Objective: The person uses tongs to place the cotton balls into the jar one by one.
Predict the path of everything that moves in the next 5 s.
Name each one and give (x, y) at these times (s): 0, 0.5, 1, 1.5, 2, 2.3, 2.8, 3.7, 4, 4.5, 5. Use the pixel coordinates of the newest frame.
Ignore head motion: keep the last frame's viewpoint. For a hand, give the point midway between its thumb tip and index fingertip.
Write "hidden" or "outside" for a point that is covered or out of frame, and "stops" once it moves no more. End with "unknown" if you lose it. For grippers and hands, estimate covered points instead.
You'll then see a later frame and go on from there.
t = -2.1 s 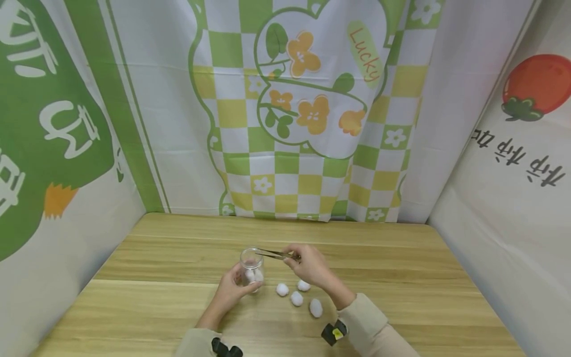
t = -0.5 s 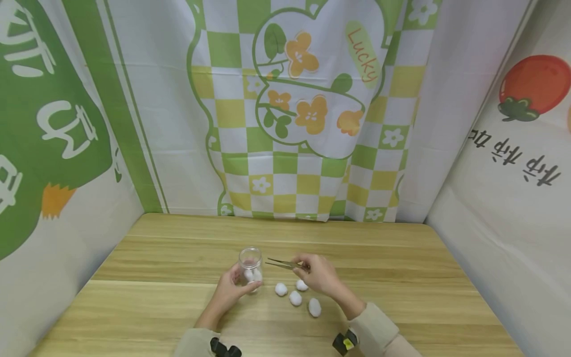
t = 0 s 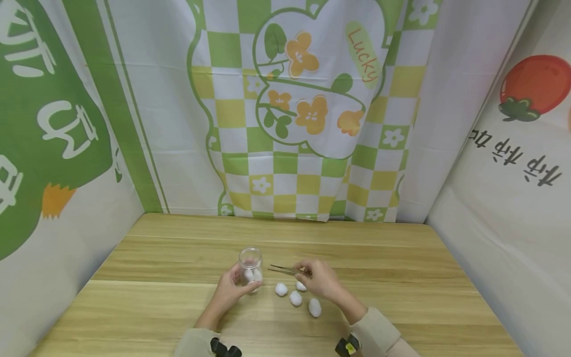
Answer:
metal tweezers: (289, 271) (292, 274) (292, 281) (295, 282) (296, 284) (297, 284) (298, 287) stops
right hand: (287, 270) (289, 273) (289, 280) (291, 283) (293, 284) (294, 285) stops

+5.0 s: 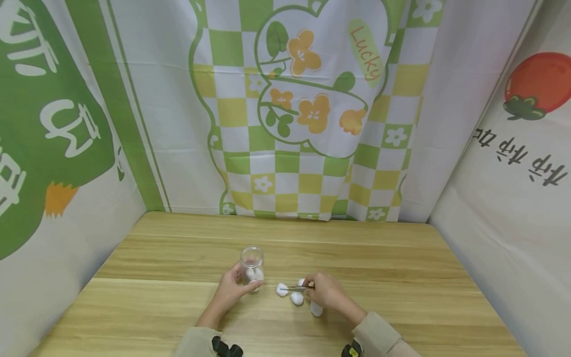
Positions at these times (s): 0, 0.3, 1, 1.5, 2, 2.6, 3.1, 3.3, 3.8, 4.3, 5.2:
metal tweezers: (299, 289) (299, 289) (299, 287) (299, 285) (300, 283) (300, 280) (300, 277) (299, 276) (300, 271) (300, 267) (299, 262)
white cotton ball: (282, 290) (282, 290) (282, 289) (283, 287) (283, 285) (283, 280) (283, 277) (283, 277) (282, 270) (282, 267) (280, 260)
right hand: (296, 288) (297, 288) (296, 287) (298, 286) (298, 284) (298, 280) (299, 278) (298, 278) (299, 272) (299, 270) (296, 264)

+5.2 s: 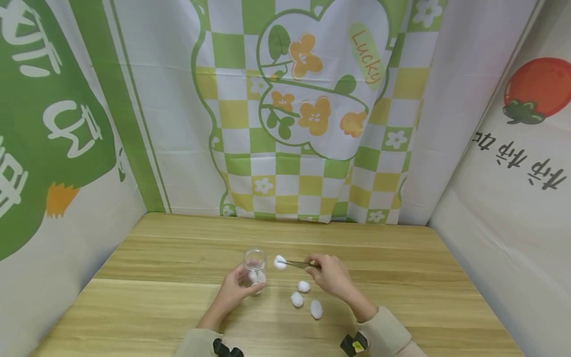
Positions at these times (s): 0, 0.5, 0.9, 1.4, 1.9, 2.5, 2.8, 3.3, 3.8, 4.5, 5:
metal tweezers: (300, 264) (300, 259) (297, 258) (291, 258) (288, 257) (283, 260) (283, 261) (283, 262) (284, 262) (287, 260) (290, 261)
white cotton ball: (280, 262) (279, 256) (276, 255) (271, 255) (267, 254) (262, 258) (261, 259) (262, 260) (263, 261) hidden hidden
right hand: (296, 265) (297, 262) (295, 260) (289, 259) (286, 258) (281, 261) (280, 262) (280, 263) (282, 265) (285, 263) (288, 263)

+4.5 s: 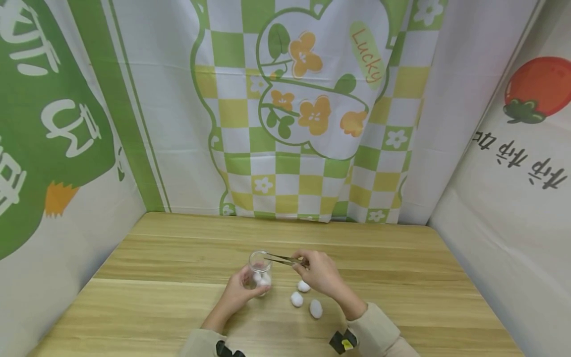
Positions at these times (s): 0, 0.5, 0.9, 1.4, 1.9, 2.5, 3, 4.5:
metal tweezers: (286, 260) (289, 260) (292, 262) (297, 262) (300, 264) (303, 267) (306, 271) (313, 277)
right hand: (285, 262) (287, 263) (290, 264) (293, 265) (296, 267) (300, 269) (302, 273) (309, 278)

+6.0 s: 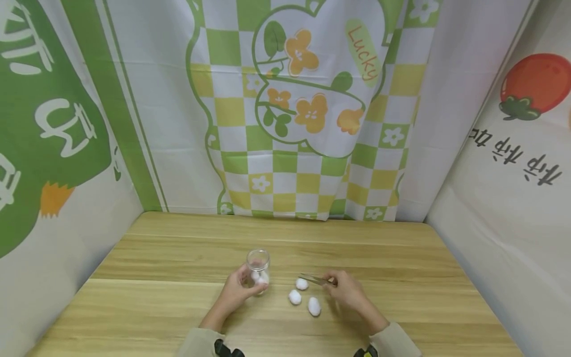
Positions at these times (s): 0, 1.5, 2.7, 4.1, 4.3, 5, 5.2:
white cotton ball: (302, 284) (302, 284) (301, 286) (298, 276) (298, 274) (296, 269) (296, 268)

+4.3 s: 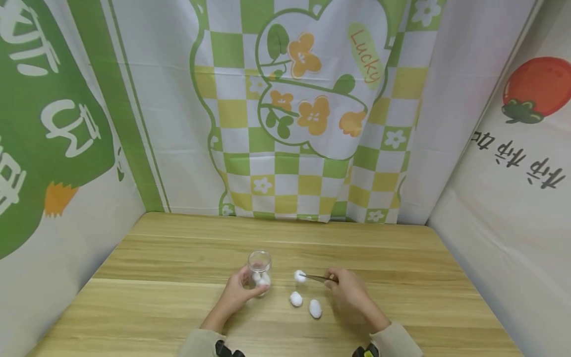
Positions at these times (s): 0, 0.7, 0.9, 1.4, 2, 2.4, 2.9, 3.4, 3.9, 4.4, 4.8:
metal tweezers: (318, 278) (317, 274) (316, 273) (315, 270) (313, 269) (310, 266) (306, 261) (301, 258) (298, 257) (294, 257) (290, 257)
white cotton ball: (300, 276) (298, 271) (297, 270) (295, 268) (293, 266) (290, 262) (285, 256) (280, 254) (276, 252) (272, 252) (268, 253)
right hand: (316, 280) (315, 276) (314, 275) (313, 273) (311, 271) (308, 268) (304, 264) (299, 261) (296, 259) (291, 259) (288, 259)

